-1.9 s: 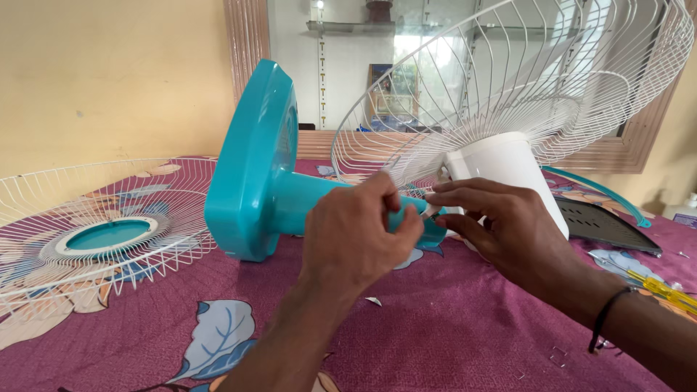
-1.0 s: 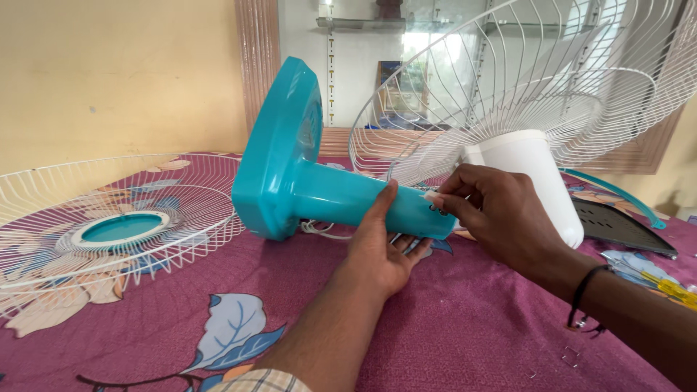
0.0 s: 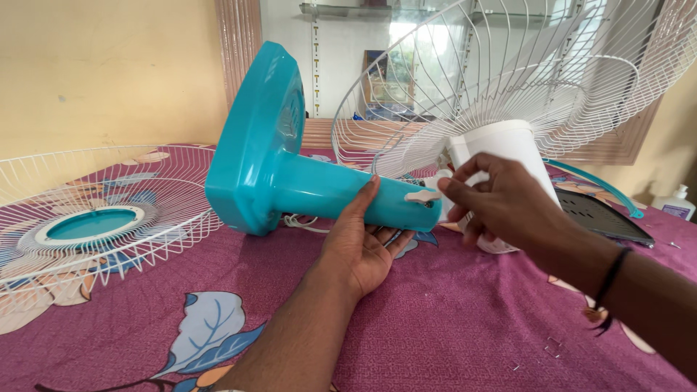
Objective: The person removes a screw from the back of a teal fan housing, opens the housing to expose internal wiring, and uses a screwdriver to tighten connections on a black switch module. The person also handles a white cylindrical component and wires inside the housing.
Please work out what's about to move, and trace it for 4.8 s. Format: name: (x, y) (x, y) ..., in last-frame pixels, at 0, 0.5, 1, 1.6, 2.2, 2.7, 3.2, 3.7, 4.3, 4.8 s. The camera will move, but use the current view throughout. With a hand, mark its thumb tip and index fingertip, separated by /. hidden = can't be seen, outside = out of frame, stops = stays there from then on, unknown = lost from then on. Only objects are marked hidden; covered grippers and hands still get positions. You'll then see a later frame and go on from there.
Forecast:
right hand: (443, 182)/(452, 190) (416, 197)/(436, 195) (426, 187)/(421, 220) (433, 201)/(428, 178) (424, 187)/(433, 202) (447, 184)/(462, 193) (428, 205)/(432, 202) (427, 192)/(428, 225) (430, 202)/(425, 188) (431, 189)/(443, 174)

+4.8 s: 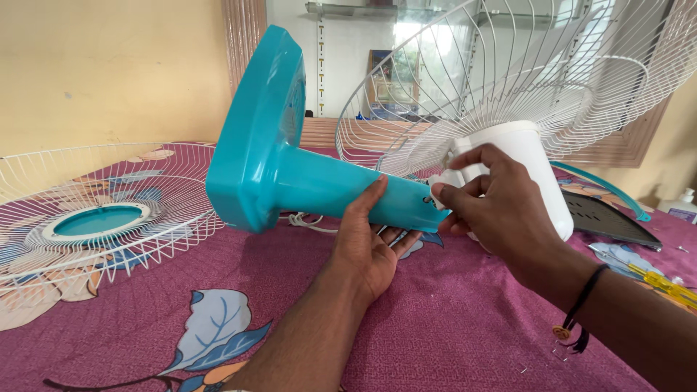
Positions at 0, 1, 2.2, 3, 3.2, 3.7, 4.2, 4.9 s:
white wing screw knob: (437, 197) (429, 186) (432, 195) (430, 192) (432, 188) (422, 192) stops
right hand: (438, 189)/(450, 175) (430, 191)/(437, 185) (440, 205)/(436, 188) (435, 180)/(439, 178) (451, 179)/(460, 174) (427, 199)/(422, 189) (442, 167)/(447, 171) (433, 189)/(428, 170)

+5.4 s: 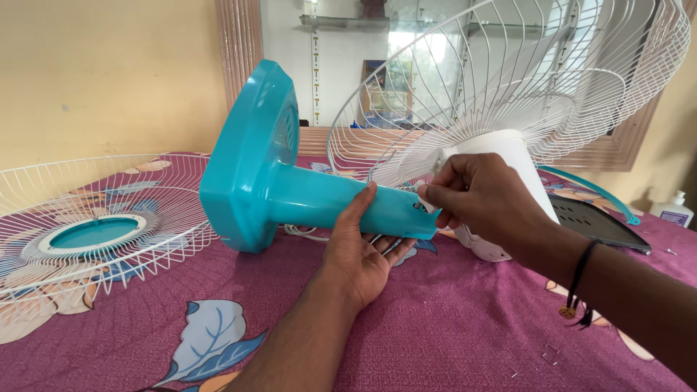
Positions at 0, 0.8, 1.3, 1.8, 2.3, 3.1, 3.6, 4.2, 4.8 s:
teal table fan with white motor and grille: (301, 197) (298, 197) (299, 194) (301, 193) (291, 205) (287, 193) (296, 195) (328, 202) (411, 209)
left hand: (371, 188)/(376, 208) (366, 186)/(379, 205) (370, 187)/(376, 205) (375, 189)/(382, 203) (365, 190)/(368, 210) (372, 252)/(378, 192) (387, 239)/(387, 188) (402, 231)/(401, 196) (388, 168)/(369, 131)
right hand: (421, 188)/(435, 201) (438, 207)/(415, 196) (421, 192)/(434, 200) (430, 184)/(441, 195) (537, 174)/(560, 173) (481, 244)/(535, 174) (486, 222)/(523, 158) (488, 214)/(513, 163) (457, 224)/(474, 198)

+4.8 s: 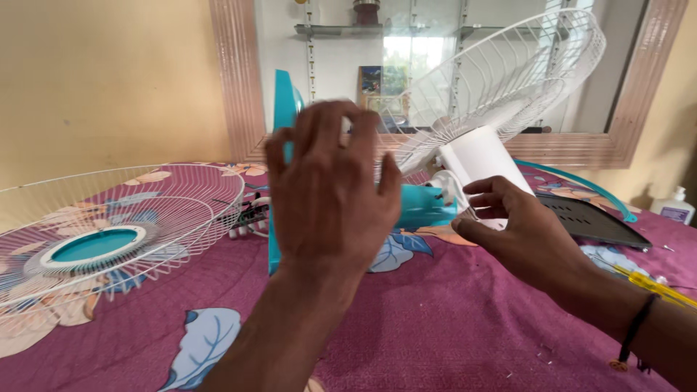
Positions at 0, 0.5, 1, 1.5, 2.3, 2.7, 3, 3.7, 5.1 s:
teal table fan with white motor and grille: (405, 206) (351, 205) (374, 184) (381, 189) (381, 195) (388, 192) (393, 193) (408, 181) (437, 169)
black switch module with white buttons: (251, 216) (251, 216) (251, 216) (251, 216) (251, 216) (251, 216) (251, 216) (288, 268) (303, 235)
left hand: (382, 167)/(362, 131) (326, 174)/(324, 198) (403, 174)/(376, 177) (324, 170)/(363, 197) (315, 211)/(273, 213) (324, 209)/(309, 207) (333, 221)/(311, 221) (348, 212)/(319, 202) (362, 173)/(342, 152)
right hand: (453, 220)/(470, 194) (474, 199)/(493, 195) (476, 176)/(473, 193) (478, 185)/(498, 186) (420, 257)/(426, 207) (451, 253)/(438, 192) (477, 236)/(454, 185) (492, 236)/(471, 181) (497, 177)/(494, 164)

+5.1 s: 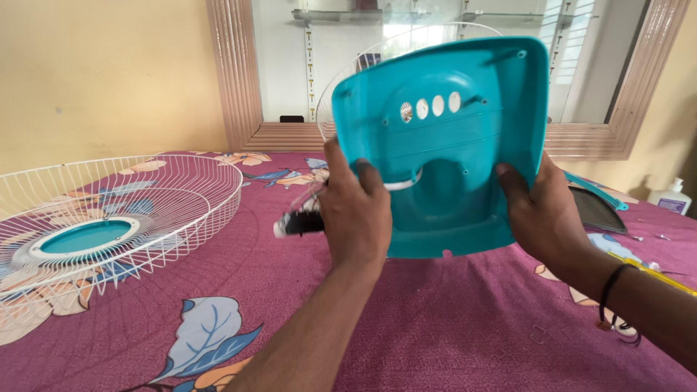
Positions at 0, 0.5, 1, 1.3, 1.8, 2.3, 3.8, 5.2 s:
teal table fan with white motor and grille: (441, 158) (454, 174) (451, 172) (444, 166) (455, 167) (449, 166) (420, 157) (420, 157)
black switch module with white buttons: (305, 222) (307, 221) (310, 224) (316, 258) (336, 271) (336, 271) (336, 271) (397, 227)
white cylindrical capacitor: (281, 229) (282, 226) (283, 227) (294, 263) (324, 241) (336, 241) (412, 243) (451, 261)
left hand: (364, 161)/(345, 139) (375, 166)/(346, 141) (377, 170)/(357, 141) (384, 196)/(337, 164) (439, 214)/(392, 132) (318, 231)/(314, 221) (390, 237)/(382, 203) (379, 180)/(391, 205)
right hand: (502, 168)/(498, 155) (510, 190)/(507, 180) (496, 188)/(491, 188) (493, 178)/(485, 179) (495, 205)/(490, 192) (489, 218)/(522, 188) (410, 253)/(409, 230) (466, 238)/(455, 228)

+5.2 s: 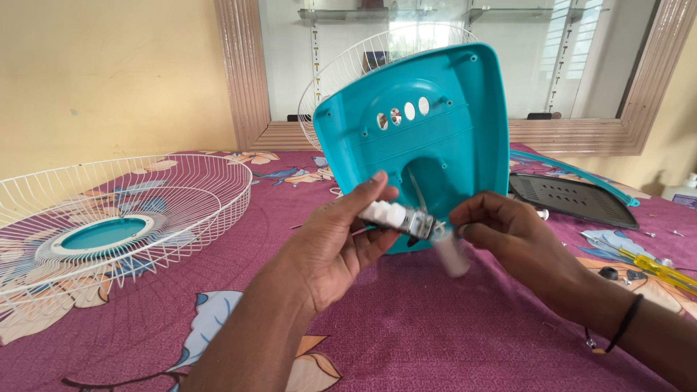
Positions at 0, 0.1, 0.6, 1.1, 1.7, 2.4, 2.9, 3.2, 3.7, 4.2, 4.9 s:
black switch module with white buttons: (394, 220) (397, 214) (402, 212) (431, 160) (421, 133) (418, 128) (420, 124) (421, 123) (422, 122) (421, 121) (414, 120)
white cylindrical capacitor: (451, 255) (445, 258) (445, 256) (443, 255) (430, 240) (431, 235) stops
left hand: (377, 177)/(391, 201) (377, 170)/(392, 198) (376, 159)/(398, 200) (327, 155)/(306, 143) (391, 126)/(360, 114) (416, 141)/(338, 114) (408, 137)/(334, 117) (408, 133)/(339, 116) (393, 133)/(344, 111) (390, 130)/(343, 110) (382, 135)/(338, 119)
right hand: (465, 232)/(455, 223) (461, 230)/(457, 211) (450, 220)/(444, 200) (476, 159)/(479, 158) (460, 127)/(464, 126) (456, 118)/(466, 119) (469, 106)/(472, 109) (469, 106)/(463, 117) (468, 105)/(464, 118) (491, 109)/(488, 116) (468, 130)/(457, 115)

